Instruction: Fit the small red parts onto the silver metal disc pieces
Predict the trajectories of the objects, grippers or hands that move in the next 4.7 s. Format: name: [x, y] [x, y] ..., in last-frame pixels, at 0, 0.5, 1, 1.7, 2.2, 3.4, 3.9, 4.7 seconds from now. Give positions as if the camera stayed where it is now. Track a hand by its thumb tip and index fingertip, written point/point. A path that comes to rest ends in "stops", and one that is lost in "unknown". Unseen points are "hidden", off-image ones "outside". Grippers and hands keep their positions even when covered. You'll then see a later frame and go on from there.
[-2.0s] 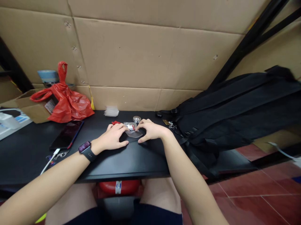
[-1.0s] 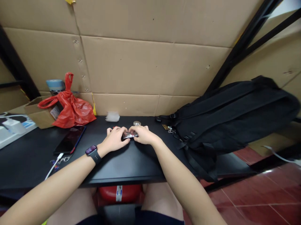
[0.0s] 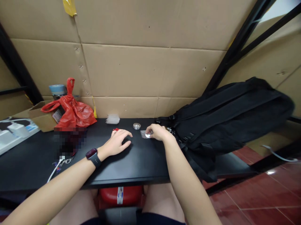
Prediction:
small clear plastic bag: [146, 134] [146, 127] [146, 119] stops
silver metal disc: [137, 126] [137, 126] [135, 126] [129, 123] [121, 124] [131, 140] stops
small red plastic part: hidden hidden hidden [122, 127] [120, 124] [132, 138] stops
left hand: [129, 141]/[131, 138] [115, 135]/[118, 131] [123, 134]/[123, 136] [122, 127]/[122, 128] [120, 125]/[121, 126] [115, 130]/[119, 128] [121, 132]/[121, 132] [122, 127]/[122, 129]
right hand: [150, 136]/[145, 135] [143, 122]/[140, 120] [135, 128]/[135, 124] [129, 127]/[129, 120] [121, 131]/[122, 121] [133, 136]/[133, 138] [137, 129]/[137, 126] [134, 125]/[135, 120]

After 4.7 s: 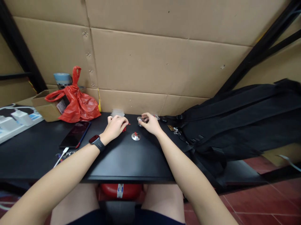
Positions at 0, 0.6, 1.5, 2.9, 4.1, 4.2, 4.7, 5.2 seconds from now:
silver metal disc: [136, 136] [136, 136] [136, 136] [135, 136] [133, 123] [136, 123] stops
silver metal disc: [140, 120] [132, 121] [129, 119] [128, 123] [112, 116] hidden hidden hidden
small red plastic part: [136, 134] [136, 134] [136, 134] [136, 133] [129, 123] [132, 123] stops
left hand: [127, 123]/[127, 125] [128, 122]/[128, 123] [127, 122]/[127, 121] [126, 123]/[126, 125] [116, 118]/[117, 118] [112, 120]/[113, 121] [113, 122]/[116, 118] [114, 122]/[120, 119]
right hand: [139, 122]/[141, 117] [133, 127]/[134, 118] [130, 125]/[132, 119] [135, 135]/[136, 135] [131, 129]/[132, 121] [134, 128]/[134, 121] [137, 127]/[136, 121] [137, 128]/[136, 122]

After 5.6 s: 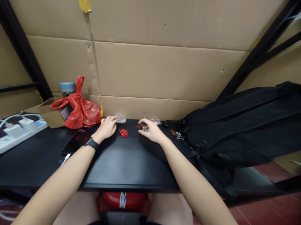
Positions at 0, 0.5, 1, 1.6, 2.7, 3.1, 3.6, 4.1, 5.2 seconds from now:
small clear plastic bag: [120, 119] [145, 138] [146, 144] [140, 136] [138, 136] [138, 135] [138, 135] [141, 138] [137, 136]
silver metal disc: [141, 127] [148, 123] [151, 130] [150, 141] [142, 133] [141, 132] hidden hidden hidden
small red plastic part: [137, 127] [146, 123] [151, 131] [150, 140] hidden hidden hidden hidden hidden
left hand: [115, 125]/[120, 121] [140, 144]/[143, 142] [143, 157]/[146, 152] [142, 154]/[147, 147] [141, 153]/[146, 147] [140, 152]/[145, 147] [138, 147]/[140, 143] [134, 140]/[136, 138] [136, 143]/[135, 132]
right hand: [140, 132]/[139, 125] [145, 128]/[145, 121] [151, 136]/[147, 129] [152, 150]/[148, 142] [143, 139]/[140, 133] [141, 137]/[138, 132] [142, 143]/[139, 136] [150, 140]/[143, 135] [143, 140]/[140, 136]

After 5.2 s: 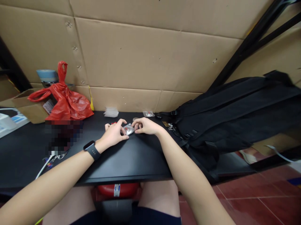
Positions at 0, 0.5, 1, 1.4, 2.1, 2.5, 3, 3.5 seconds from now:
left hand: [128, 136]/[127, 125] [125, 131]/[123, 119] [125, 133]/[127, 121] [123, 127]/[126, 125] [128, 134]/[128, 130] [125, 128]/[124, 131] [126, 129]/[125, 133] [126, 130]/[124, 133]
right hand: [135, 132]/[132, 129] [137, 132]/[135, 124] [137, 131]/[135, 125] [137, 131]/[133, 122] [133, 134]/[132, 128] [133, 129]/[136, 132] [134, 131]/[141, 133] [135, 137]/[129, 129]

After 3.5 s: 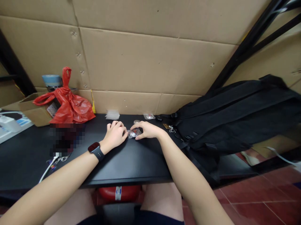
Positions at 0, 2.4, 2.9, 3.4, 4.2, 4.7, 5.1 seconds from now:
small clear plastic bag: [134, 133] [139, 115] stops
silver metal disc: hidden [136, 123] [136, 123] [136, 123] [136, 123] [135, 122] [126, 121]
left hand: [128, 132]/[126, 136] [107, 122]/[111, 121] [111, 124]/[115, 123] [119, 133]/[119, 132] [120, 130]/[120, 133] [121, 127]/[120, 127] [121, 124]/[121, 125]

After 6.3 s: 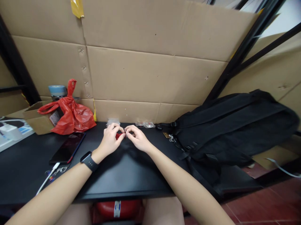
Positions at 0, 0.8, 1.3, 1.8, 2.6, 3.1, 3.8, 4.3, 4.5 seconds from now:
silver metal disc: [126, 132] [130, 149] stops
silver metal disc: hidden hidden [137, 133] [137, 132] [136, 131] [129, 128] [123, 130] stops
small red plastic part: [125, 133] [131, 147] [133, 149] stops
left hand: [124, 133]/[124, 133] [116, 137]/[118, 136] [116, 137]/[117, 136] [116, 134]/[116, 137] [121, 134]/[121, 135] [123, 131]/[123, 133] stops
right hand: [126, 134]/[127, 136] [132, 146]/[132, 147] [135, 136]/[134, 133] [137, 133]/[137, 130] [138, 134]/[137, 128] [130, 133]/[134, 123] [123, 138]/[128, 127] [124, 136]/[126, 132] [127, 132]/[125, 132]

